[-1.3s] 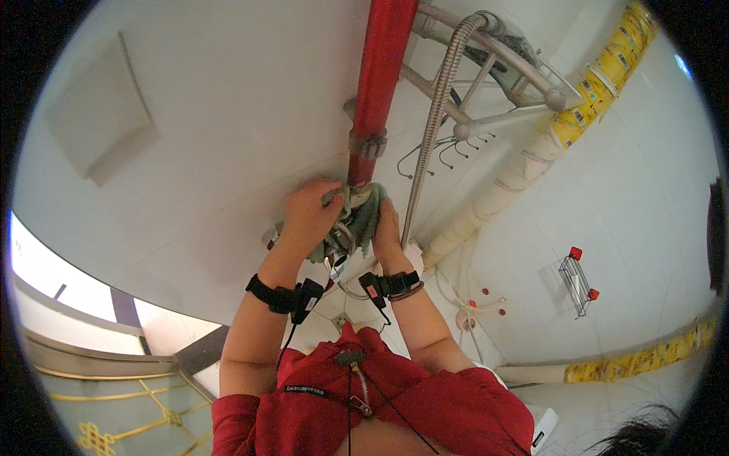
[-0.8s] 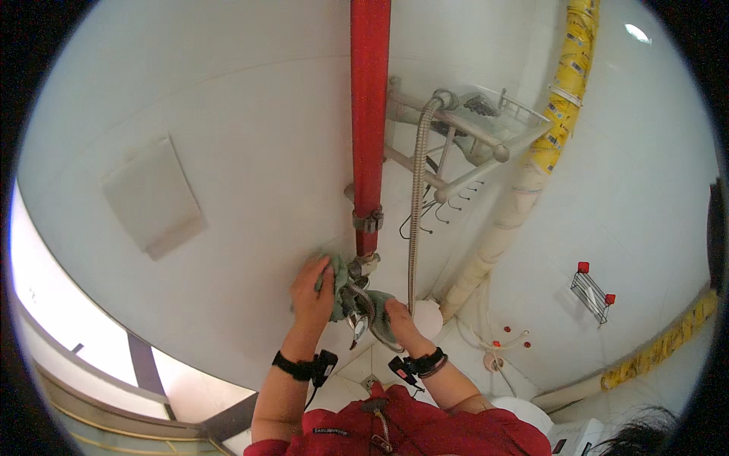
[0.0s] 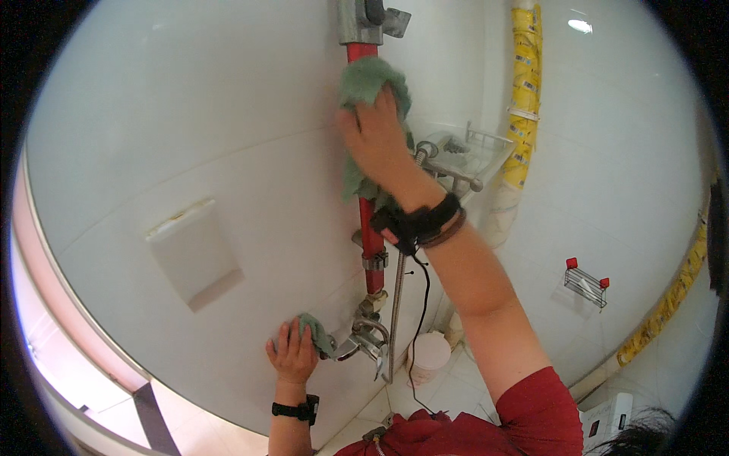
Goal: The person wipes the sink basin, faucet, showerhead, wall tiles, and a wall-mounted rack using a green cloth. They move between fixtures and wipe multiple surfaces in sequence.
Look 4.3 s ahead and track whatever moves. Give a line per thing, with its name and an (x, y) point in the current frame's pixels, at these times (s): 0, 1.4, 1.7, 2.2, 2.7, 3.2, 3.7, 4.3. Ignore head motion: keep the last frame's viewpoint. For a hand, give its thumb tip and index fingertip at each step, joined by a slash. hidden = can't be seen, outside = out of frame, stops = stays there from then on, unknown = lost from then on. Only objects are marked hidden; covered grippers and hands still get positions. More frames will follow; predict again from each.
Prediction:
large green cloth: (375, 108) (389, 62) (389, 87) (392, 75) (375, 113) (385, 151) (372, 189) (335, 155)
right hand: (342, 125)/(350, 104) (355, 62)/(357, 52) (362, 80)/(364, 67) (371, 70)/(377, 62) (362, 89)/(388, 65) (364, 122)/(392, 98) (361, 168)/(394, 148) (299, 165)/(304, 148)

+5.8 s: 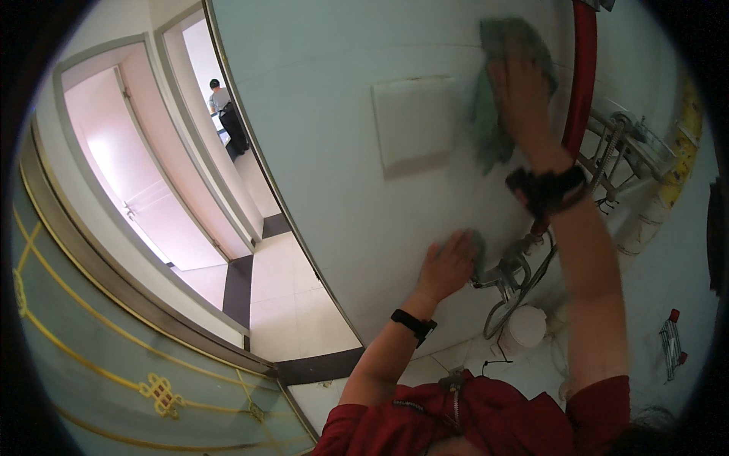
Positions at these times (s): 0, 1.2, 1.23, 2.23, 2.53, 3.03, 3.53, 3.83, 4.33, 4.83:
small green cloth: (473, 251) (403, 257) (404, 257) (403, 281) (395, 289) (364, 263) (375, 248) (374, 249) (376, 257) (403, 240)
large green cloth: (508, 82) (498, 35) (488, 29) (340, 184) (390, 219) (505, 68) (518, 156) (517, 84) (480, 224) (507, 283)
left hand: (467, 262)/(471, 247) (380, 254)/(386, 249) (382, 255)/(388, 251) (385, 257)/(380, 249) (379, 284)/(376, 273) (357, 261)/(337, 259) (392, 257)/(363, 239) (391, 257)/(362, 241) (395, 269)/(371, 251) (423, 246)/(406, 226)
right hand: (485, 68)/(495, 50) outside outside (308, 235)/(306, 224) (387, 264)/(381, 257) (493, 33)/(503, 17) (501, 145)/(507, 147) (519, 64)/(523, 63) (460, 217)/(467, 213) (496, 308)/(510, 290)

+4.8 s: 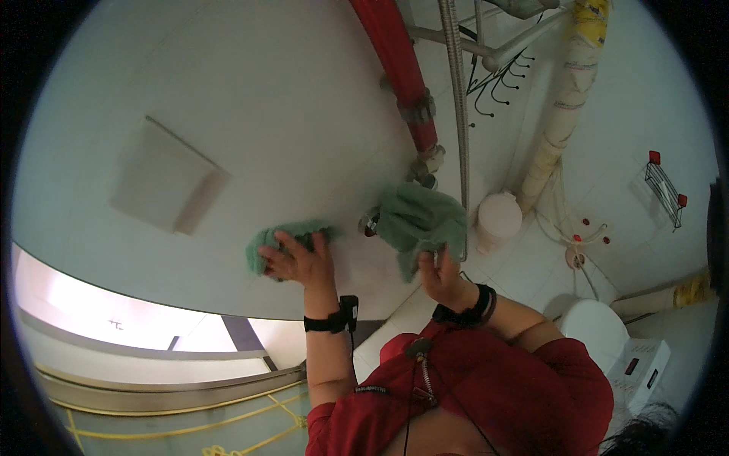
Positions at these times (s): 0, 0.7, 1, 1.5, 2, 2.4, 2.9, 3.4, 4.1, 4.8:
small green cloth: (287, 241) (348, 193) (294, 278) (322, 296) (286, 256) (332, 257) (361, 224) (374, 257) (367, 245) (372, 224)
large green cloth: (420, 223) (532, 256) (496, 261) (476, 259) (482, 260) (520, 278) (535, 271) (590, 281) (570, 278) (489, 215)
left hand: (315, 229)/(276, 230) (366, 218)/(380, 194) (308, 281)/(299, 270) (333, 306)/(336, 295) (297, 260)/(284, 251) (335, 269)/(342, 251) (364, 244)/(372, 221) (367, 261)/(348, 244) (358, 254)/(344, 233) (374, 242)/(376, 218)
right hand: (421, 255)/(426, 230) (499, 272)/(521, 255) (504, 276)/(516, 243) (491, 274)/(505, 243) (492, 274)/(501, 246) (517, 292)/(534, 269) (555, 293)/(562, 274) (591, 294)/(599, 276) (569, 290)/(577, 272) (512, 202)/(499, 191)

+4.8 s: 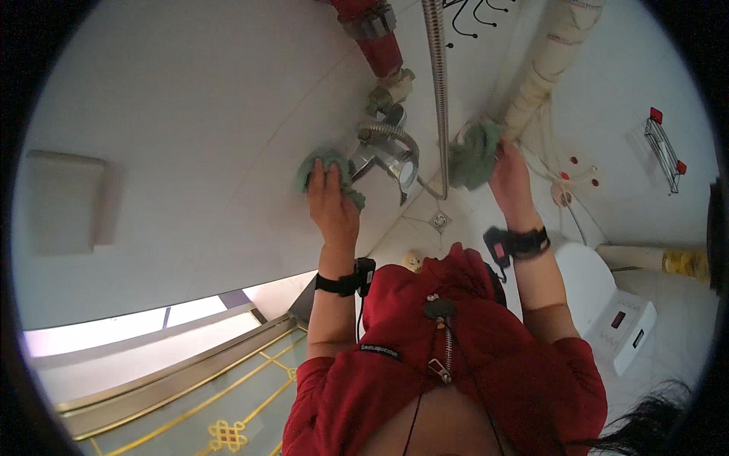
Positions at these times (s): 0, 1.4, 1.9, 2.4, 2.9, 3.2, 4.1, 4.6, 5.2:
small green cloth: (329, 173) (339, 175) (357, 197) (367, 198) (380, 208) (377, 206) (372, 206) stops
large green cloth: (474, 155) (413, 134) (406, 133) (410, 135) (470, 110) (496, 20) (463, 53) (437, 78) (483, 49)
left hand: (334, 194)/(333, 167) (349, 191)/(333, 170) (343, 200)/(328, 187) (348, 191)/(348, 179) (360, 192)/(362, 179) (351, 190)/(358, 179) (339, 181)/(353, 178) stops
right hand: (503, 142)/(487, 128) (416, 109)/(398, 114) (404, 108)/(381, 119) (410, 118)/(396, 126) (489, 91)/(473, 84) (456, 8)/outside (440, 47)/(438, 37) (426, 61)/(427, 51) (467, 51)/(468, 45)

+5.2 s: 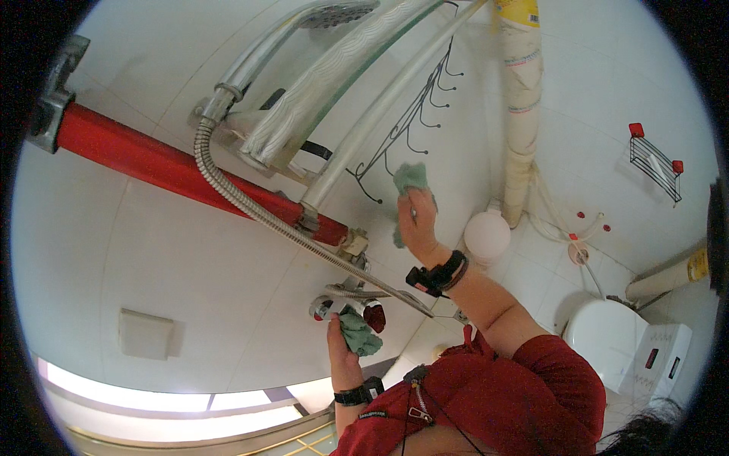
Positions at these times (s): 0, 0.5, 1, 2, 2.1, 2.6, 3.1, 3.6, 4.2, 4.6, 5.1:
small green cloth: (359, 333) (359, 333) (359, 334) (311, 299) (322, 300) (326, 290) (321, 297) (330, 303) stops
large green cloth: (411, 190) (388, 153) (406, 196) (426, 191) (424, 209) (372, 267) (444, 189) (410, 152) (425, 169) (433, 182) (471, 176)
left hand: (332, 315)/(345, 310) (331, 314)/(344, 309) (330, 314)/(343, 310) (331, 306)/(313, 295) (343, 307)/(327, 295) (337, 292)/(327, 285) (329, 302)/(315, 298) (335, 334)/(323, 331) (344, 331)/(328, 332) (421, 195)/(413, 174) (394, 141)/(381, 140)
right hand: (397, 199)/(397, 192) (382, 169)/(382, 167) (392, 181)/(393, 177) (428, 205)/(425, 198) (427, 221)/(423, 214) (375, 262)/(374, 264) (466, 172)/(447, 166) (408, 149)/(404, 143) (411, 160)/(414, 159) (415, 163)/(419, 162) (474, 140)/(461, 145)

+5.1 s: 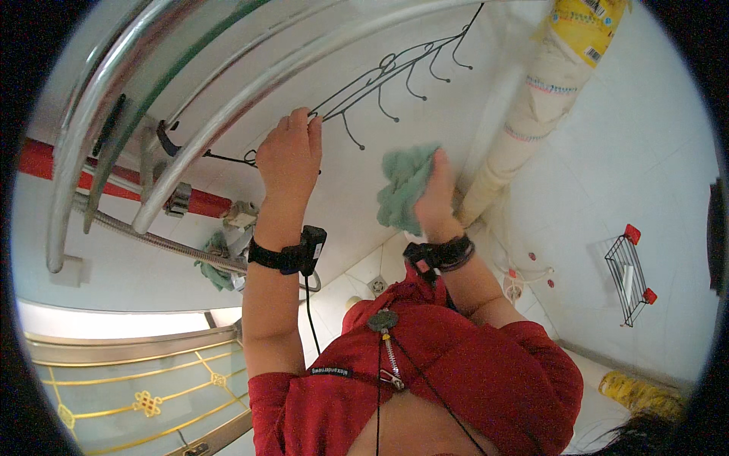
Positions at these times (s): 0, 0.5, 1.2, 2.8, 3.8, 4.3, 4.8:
large green cloth: (407, 185) (396, 102) (392, 119) (446, 91) (466, 90) (448, 87) (501, 68)
left hand: (318, 120)/(304, 114) (325, 124)/(306, 131) (328, 128)/(303, 136) (327, 129)/(303, 137) (323, 131)/(299, 141) stops
right hand: (432, 146)/(415, 145) (378, 113)/(381, 112) (398, 132)/(401, 131) (444, 74)/(441, 70) (477, 72)/(474, 74) (443, 70)/(454, 77) (512, 64)/(496, 74)

